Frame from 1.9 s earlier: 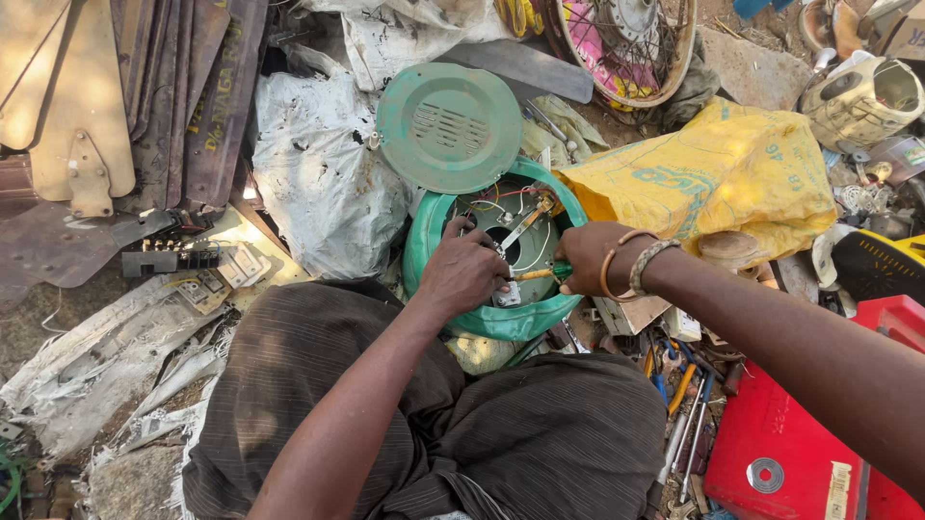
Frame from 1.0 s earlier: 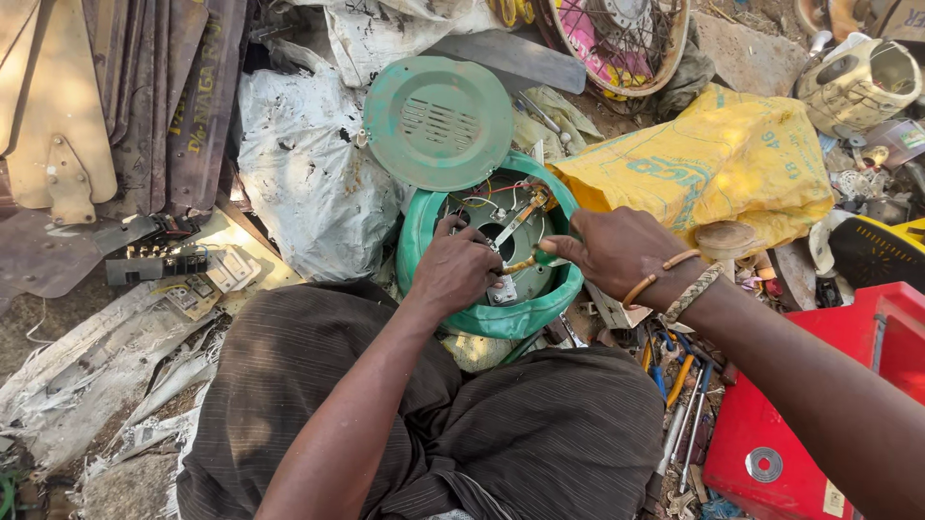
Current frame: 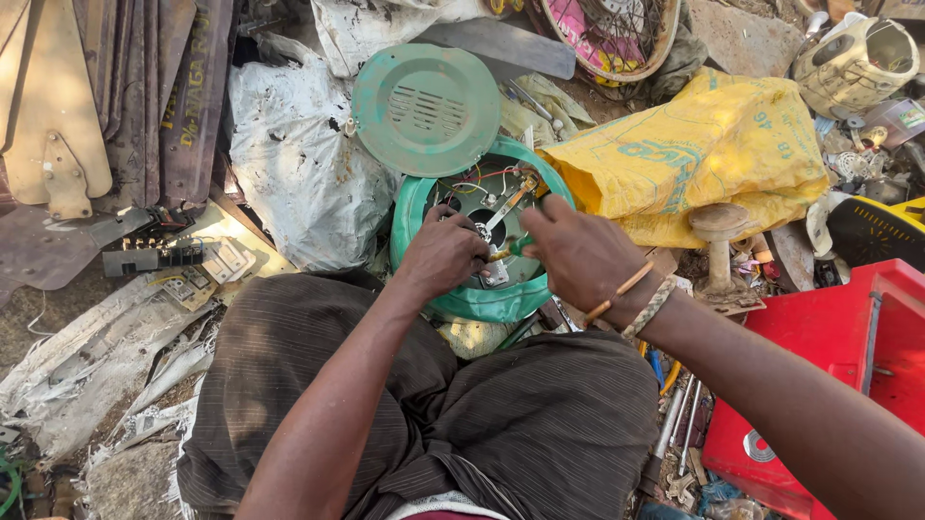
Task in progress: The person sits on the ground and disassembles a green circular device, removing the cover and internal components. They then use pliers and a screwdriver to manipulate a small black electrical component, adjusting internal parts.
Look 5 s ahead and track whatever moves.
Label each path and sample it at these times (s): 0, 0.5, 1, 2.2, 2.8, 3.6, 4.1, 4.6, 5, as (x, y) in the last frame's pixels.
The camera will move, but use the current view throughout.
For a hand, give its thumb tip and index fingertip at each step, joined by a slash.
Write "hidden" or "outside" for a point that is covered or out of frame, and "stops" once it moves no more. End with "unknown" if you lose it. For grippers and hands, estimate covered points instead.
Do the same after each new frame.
green-handled screwdriver: (515, 248) (502, 256) (508, 248) (527, 240) (519, 242) (516, 248) (519, 248) (525, 228) (514, 239)
small white and black electrical component: (494, 272) (490, 265) (489, 257) (487, 246) stops
left hand: (486, 268)/(483, 261) (486, 271)/(488, 259) (481, 261)/(488, 255) (473, 236)/(474, 240) (474, 235)/(473, 240) (479, 238)/(473, 240) (471, 236)/(473, 240) stops
right hand: (528, 254)/(540, 233) (528, 268)/(506, 256) (521, 254)/(519, 240) (535, 200)/(520, 242) (532, 255)/(547, 239) (525, 252)/(546, 249) (532, 251)/(554, 250) (538, 217)/(536, 202) (532, 255)/(533, 234)

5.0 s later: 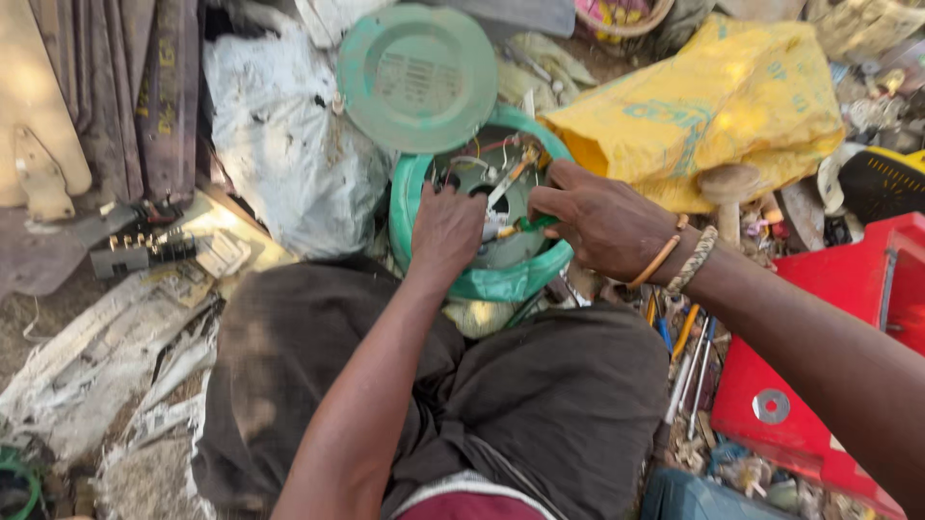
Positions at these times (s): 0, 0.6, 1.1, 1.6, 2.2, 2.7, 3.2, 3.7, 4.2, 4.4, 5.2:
green-handled screwdriver: (522, 225) (515, 228) (524, 226) (525, 220) (594, 224) (624, 302) (619, 263) (724, 338) hidden hidden hidden
small white and black electrical component: (493, 227) (490, 230) (490, 230) (489, 230) (487, 232) (486, 236) (9, 392) hidden hidden hidden hidden
left hand: (475, 214)/(474, 220) (481, 217)/(473, 221) (479, 217)/(471, 223) (483, 217)/(472, 221) (482, 218)/(470, 219) (470, 228)/(462, 234) outside (97, 351)/(84, 342) (495, 231)/(499, 210) (494, 228)/(489, 185) (504, 241)/(505, 214)
right hand: (542, 241)/(541, 218) (547, 239)/(541, 235) (542, 222)/(566, 208) (530, 242)/(529, 179) (644, 239)/(656, 214) (671, 338)/(668, 333) (663, 287)/(658, 291) (710, 356)/(697, 357) (646, 413)/(620, 413) (647, 414)/(625, 415) (615, 427)/(621, 412)

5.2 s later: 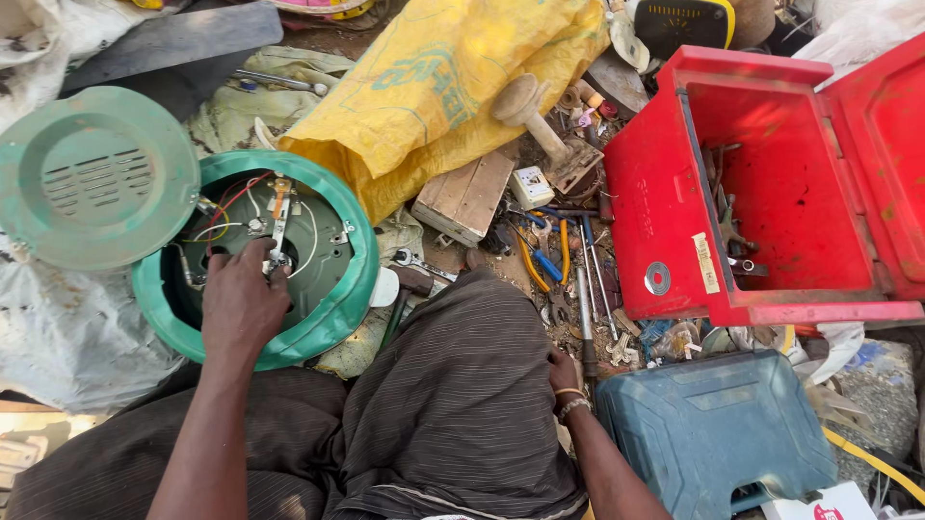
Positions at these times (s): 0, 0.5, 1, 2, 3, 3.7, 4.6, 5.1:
green round cooker housing with vented cover: (257, 260) (257, 260) (257, 260) (256, 269) (239, 274) (248, 271) stops
long silver-handled tool with dark tip: (585, 321) (585, 321) (585, 321) (392, 290) (347, 275) (281, 276) (349, 276) (235, 270)
left hand: (286, 273)/(272, 246) (219, 271)/(214, 256) (211, 263)/(206, 248) (174, 281)/(146, 269) (173, 281)/(144, 269) (183, 291)/(125, 268) (173, 293)/(128, 273) (171, 295)/(122, 272)
right hand: (528, 349)/(528, 333) (530, 295)/(543, 264) (570, 318)/(589, 313) (465, 298)/(436, 288) (410, 275)/(400, 265) (335, 283)/(339, 268) (408, 281)/(411, 262) (292, 269)/(305, 251)

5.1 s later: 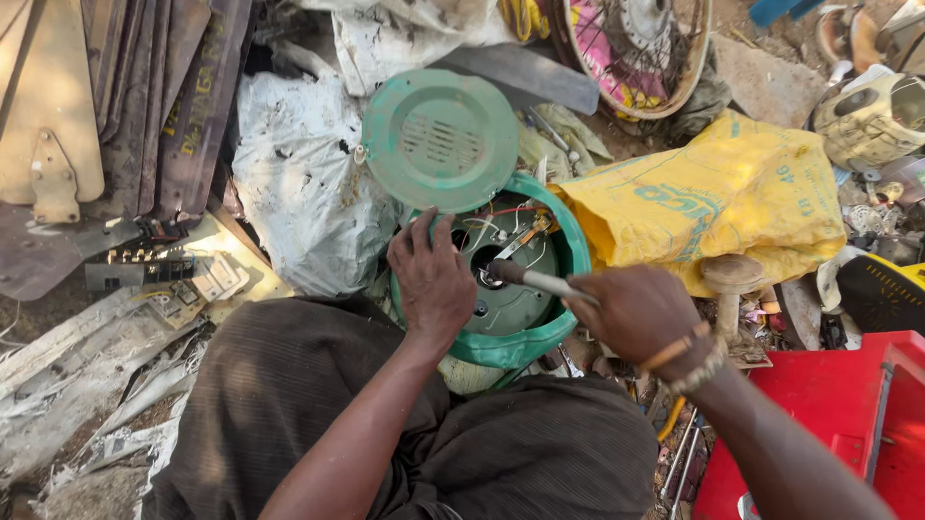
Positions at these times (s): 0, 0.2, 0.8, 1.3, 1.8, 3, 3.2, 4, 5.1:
green round cooker housing with vented cover: (494, 270) (494, 278) (497, 258) (486, 285) (507, 322) outside hidden hidden hidden
long silver-handled tool with dark tip: (541, 282) (498, 265) (696, 502) outside outside hidden hidden hidden hidden
green-handled hammer: (512, 376) (512, 376) (512, 376) (512, 376) (512, 376) (512, 376) (512, 376) (536, 359) (527, 370)
left hand: (453, 255)/(445, 218) (453, 252)/(445, 215) (523, 318)/(502, 304) (476, 376)/(492, 356) (504, 454)/(513, 400) (597, 282)/(610, 235) (458, 333)/(459, 301) (464, 306)/(438, 274) (344, 223)/(348, 212)
right hand: (566, 308)/(574, 298) (508, 241)/(517, 227) outside/(730, 519) outside (531, 443)/(533, 420) (852, 404)/(824, 374) (694, 416)/(688, 406) (476, 386)/(527, 348) (527, 369)/(524, 366)

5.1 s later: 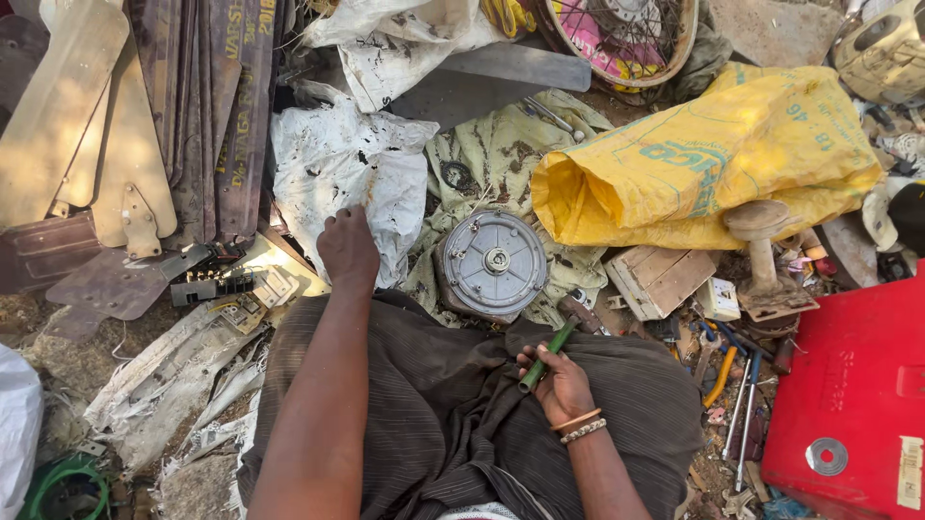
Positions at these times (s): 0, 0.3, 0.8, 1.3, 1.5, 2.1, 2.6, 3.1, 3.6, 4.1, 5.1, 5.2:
green-handled hammer: (551, 351) (553, 351) (550, 354) (581, 354) (574, 355) (603, 318) (527, 293) (533, 289) (518, 286) (537, 300) (557, 369) (557, 369)
round grey metal heating plate: (494, 263) (494, 263) (494, 263) (494, 263) (494, 263) (495, 264) (499, 270) (496, 269) (491, 266) (495, 264) (482, 289) (484, 297)
left hand: (360, 231)/(362, 221) (358, 232)/(361, 231) (349, 238)/(339, 237) (35, 400)/outside (367, 302)/(352, 272) (482, 301)/(457, 246) (468, 285)/(457, 243) (468, 287)/(456, 244) (461, 287)/(455, 244) (465, 280)/(458, 244) (452, 290)/(438, 276) (454, 302)/(440, 289)
right hand: (547, 349)/(544, 346) (545, 350)/(543, 348) (540, 349)/(538, 347) (578, 333)/(571, 337) (569, 337)/(569, 354) (576, 374)/(578, 346) (520, 330)/(520, 315) (525, 328)/(522, 314) (517, 327)/(522, 313) (530, 338)/(530, 324) (538, 340)/(550, 329) (556, 337)/(547, 332)

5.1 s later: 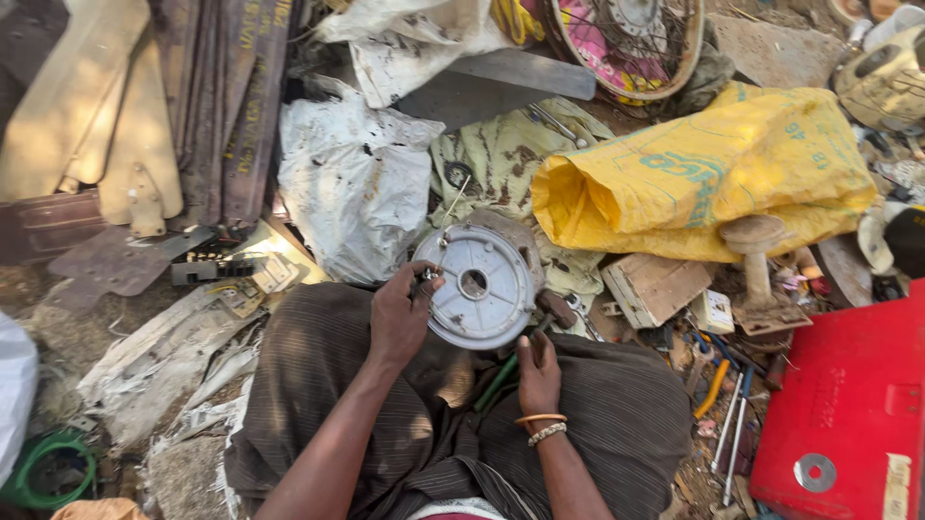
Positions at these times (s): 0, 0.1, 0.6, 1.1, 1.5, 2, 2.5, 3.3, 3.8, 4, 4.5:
round grey metal heating plate: (473, 286) (473, 295) (534, 373) outside hidden hidden hidden hidden hidden hidden hidden
small shiny metal cylinder: (494, 269) (494, 269) (494, 269) (494, 269) (494, 269) (494, 269) (494, 269) (509, 352) (519, 407) (528, 407) hidden
left hand: (441, 281)/(428, 267) (441, 293)/(428, 279) (455, 389)/(454, 375) (345, 381)/(350, 378) (371, 364)/(373, 359) (473, 316)/(471, 308) (446, 278)/(442, 271) (514, 290)/(508, 272) (527, 423)/(524, 387) (519, 425)/(512, 382) (485, 421)/(482, 393)
right hand: (524, 340)/(538, 331) (542, 337)/(535, 334) (593, 352)/(584, 335) outside (485, 343)/(481, 328) (544, 373)/(524, 363) (551, 373)/(529, 366) (546, 369)/(526, 363) (538, 380)/(507, 381) (540, 381)/(519, 377) (452, 419)/(472, 352)

